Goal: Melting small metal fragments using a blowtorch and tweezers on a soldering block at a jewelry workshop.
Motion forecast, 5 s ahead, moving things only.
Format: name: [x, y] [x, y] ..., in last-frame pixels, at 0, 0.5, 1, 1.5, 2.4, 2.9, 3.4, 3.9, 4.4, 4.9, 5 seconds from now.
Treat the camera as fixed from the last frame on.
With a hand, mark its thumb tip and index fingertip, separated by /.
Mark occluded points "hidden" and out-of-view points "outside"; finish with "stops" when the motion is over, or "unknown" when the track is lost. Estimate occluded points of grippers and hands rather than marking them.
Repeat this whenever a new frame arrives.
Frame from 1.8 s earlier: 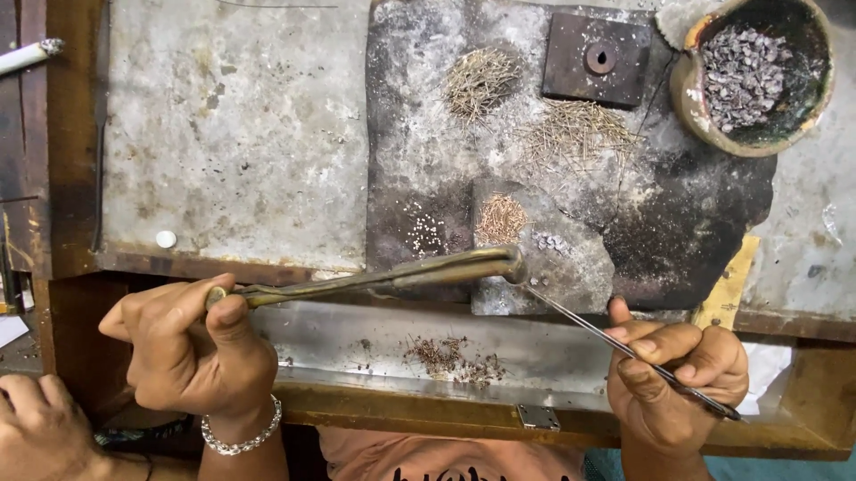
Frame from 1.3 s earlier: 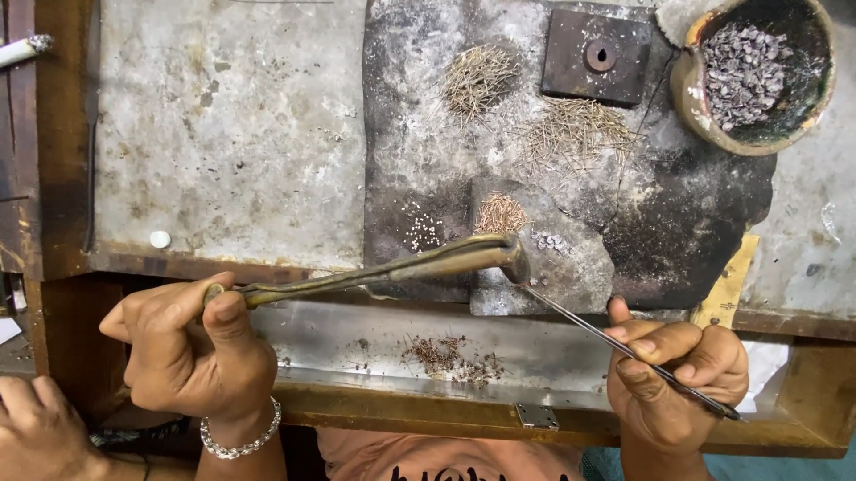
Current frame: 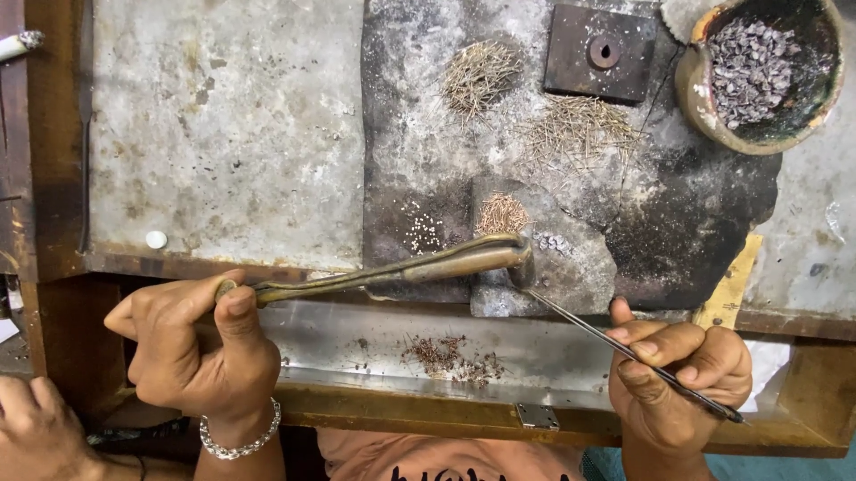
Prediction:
brass blowtorch: [385, 273] [385, 273] [385, 273] [386, 276] [359, 253] [358, 253] [376, 279] [371, 276] stops
long steel tweezers: [634, 355] [634, 356] [635, 357] [634, 359] [636, 358] [637, 363] [678, 381] [680, 345] [680, 348] [667, 357] [661, 360]
left hand: [235, 287]/[242, 285] [236, 288]/[242, 283] [239, 291]/[241, 283] [239, 288]/[244, 286] [195, 289]/[198, 283] [195, 287]/[197, 282] [206, 304]/[212, 291] [211, 298]/[212, 285] [207, 302]/[212, 287] stops
right hand: [635, 371]/[683, 379] [635, 369]/[686, 379] [635, 372]/[689, 380] [633, 373]/[686, 382] [636, 377]/[689, 382] [637, 383]/[691, 385] [660, 395]/[723, 401] [695, 345]/[721, 363] [668, 350]/[721, 369] [651, 363]/[698, 377] [643, 371]/[695, 394]

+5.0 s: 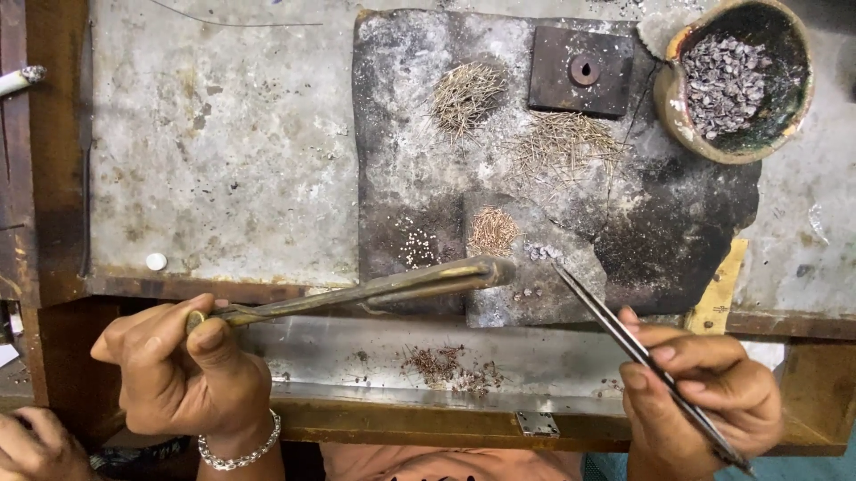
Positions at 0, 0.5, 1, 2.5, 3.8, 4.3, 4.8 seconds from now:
brass blowtorch: [361, 291] [361, 291] [361, 291] [384, 308] [372, 308] stops
long steel tweezers: [651, 363] [645, 369] [651, 365] [636, 382] [642, 361] [644, 362] [625, 381]
left hand: [202, 323]/[206, 310] [203, 319]/[206, 308] [201, 319]/[205, 310] [231, 347]/[224, 331] [215, 336]/[211, 318] stops
right hand: [635, 374]/[685, 396] [624, 368]/[671, 398] [633, 367]/[680, 394] [620, 400]/[665, 409] [628, 372]/[672, 389] [628, 374]/[675, 384] [619, 407]/[654, 411]

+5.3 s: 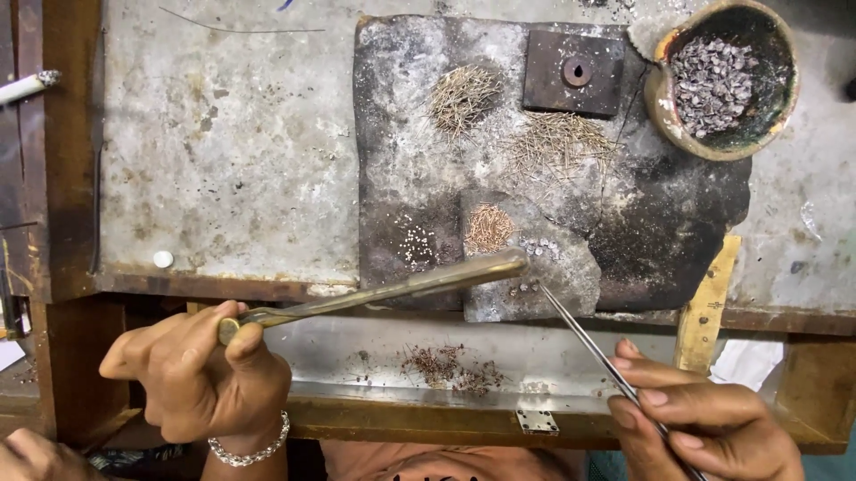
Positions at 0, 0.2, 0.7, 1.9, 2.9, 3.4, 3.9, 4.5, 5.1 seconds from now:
brass blowtorch: [380, 294] [391, 299] [374, 300] [375, 323] [387, 321] [388, 321] [370, 314] [354, 311] [345, 310]
long steel tweezers: [629, 391] [624, 388] [646, 361] [636, 372] [635, 373] [635, 373] [633, 371] [634, 371] [658, 372]
left hand: [229, 322]/[231, 312] [239, 324]/[237, 318] [226, 324]/[221, 313] [225, 341]/[219, 321] [239, 342]/[231, 322] [240, 341]/[232, 321] [224, 338]/[217, 322] [208, 340]/[198, 320] [193, 345]/[188, 325]
right hand: [632, 442]/[668, 440] [611, 410]/[657, 430] [632, 366]/[676, 389] [629, 383]/[667, 393] [626, 385]/[662, 388] [626, 385]/[663, 389] [626, 384]/[663, 391] [626, 389]/[668, 392] [631, 381]/[691, 394]

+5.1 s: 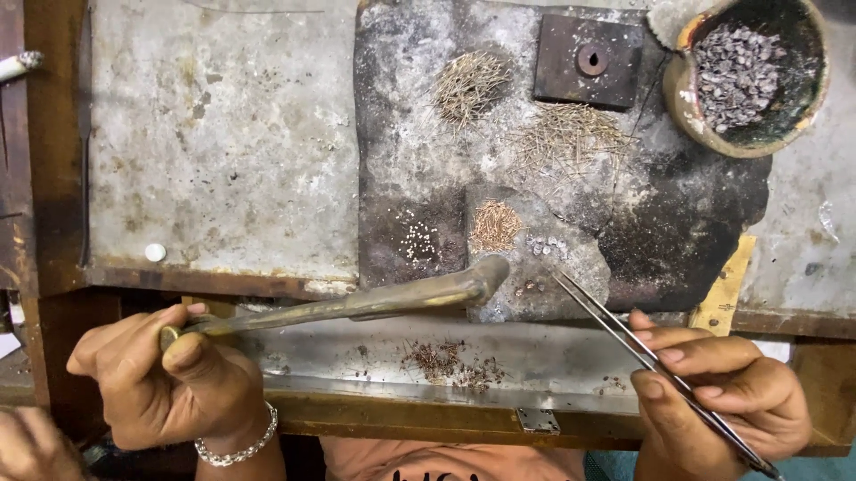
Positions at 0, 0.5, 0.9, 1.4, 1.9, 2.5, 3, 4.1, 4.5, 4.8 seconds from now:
brass blowtorch: [342, 307] [334, 304] [336, 302] [343, 306] [348, 304] [352, 304] [354, 306] [388, 314] [392, 327] [393, 331]
long steel tweezers: [667, 377] [661, 329] [651, 335] [682, 372] [706, 343] [708, 333] [708, 319] [688, 368] [662, 374] [661, 378]
left hand: [183, 344]/[179, 322] [167, 339]/[167, 318] [170, 337]/[169, 316] [183, 334]/[178, 314] [190, 334]/[187, 316] [195, 332]/[191, 314] [198, 330]/[192, 314] [236, 333]/[228, 315] [237, 347]/[231, 319] [240, 349]/[231, 322]
right hand: [639, 385]/[702, 401] [630, 332]/[701, 335] [619, 334]/[687, 346] [726, 415]/[720, 399] [705, 340]/[738, 343] [690, 322]/[741, 342] [700, 306]/[744, 323] [677, 381]/[718, 391] [657, 394]/[692, 398] [650, 392]/[685, 402]

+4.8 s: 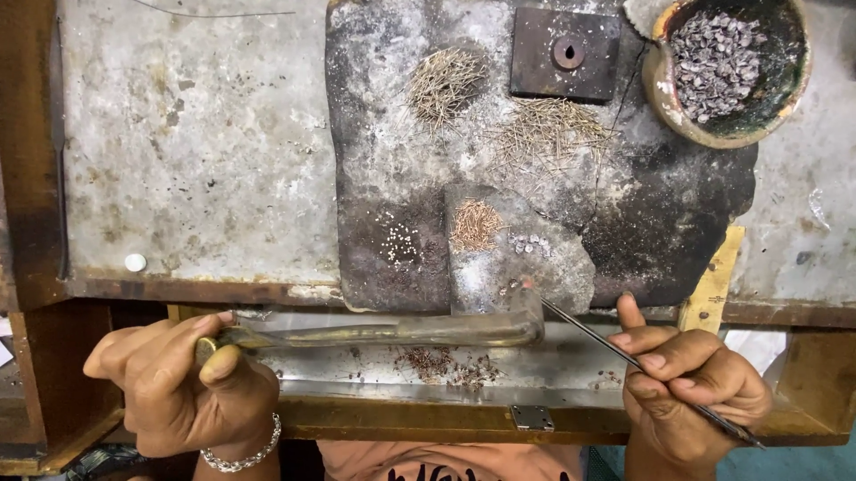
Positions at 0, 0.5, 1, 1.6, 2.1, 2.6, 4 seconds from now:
brass blowtorch: [380, 333] [383, 328] [384, 325] [386, 326] [349, 323] [340, 321] [335, 318]
left hand: [220, 358]/[214, 330] [222, 349]/[216, 336] [227, 349]/[223, 328] [228, 352]/[224, 330] [197, 352]/[189, 331] [183, 356]/[175, 328] [170, 358]/[169, 330]
right hand: [642, 387]/[677, 397] [641, 391]/[673, 392] [641, 389]/[674, 397] [639, 389]/[677, 396] [643, 390]/[675, 400] [642, 391]/[681, 400] [636, 410]/[680, 413]

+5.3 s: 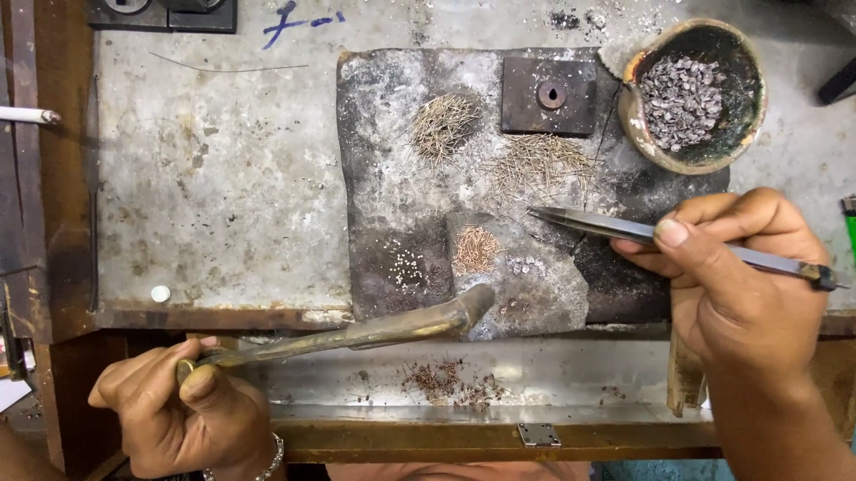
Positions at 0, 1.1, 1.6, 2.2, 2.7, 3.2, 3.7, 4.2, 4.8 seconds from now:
brass blowtorch: [342, 337] [335, 337] [335, 336] [332, 336] [327, 339] [341, 338] [368, 340] [384, 345] [384, 351]
long steel tweezers: [682, 243] [741, 260] [732, 297] [702, 366] [692, 372] [698, 342] [663, 350] [663, 365] [651, 361]
left hand: [189, 372]/[191, 352] [183, 375]/[184, 352] [186, 373]/[188, 353] [182, 370]/[186, 350] [178, 378]/[180, 356] [196, 363]/[196, 346] [228, 362]/[225, 345] [240, 372]/[237, 349] [240, 375]/[235, 349]
right hand: [670, 227]/[706, 243] [729, 262]/[784, 252] [729, 301]/[775, 288] [686, 373]/[690, 361] [662, 368]/[660, 354] [681, 349]/[731, 351] [657, 360]/[704, 364] [658, 376]/[697, 391] [646, 369]/[687, 380]

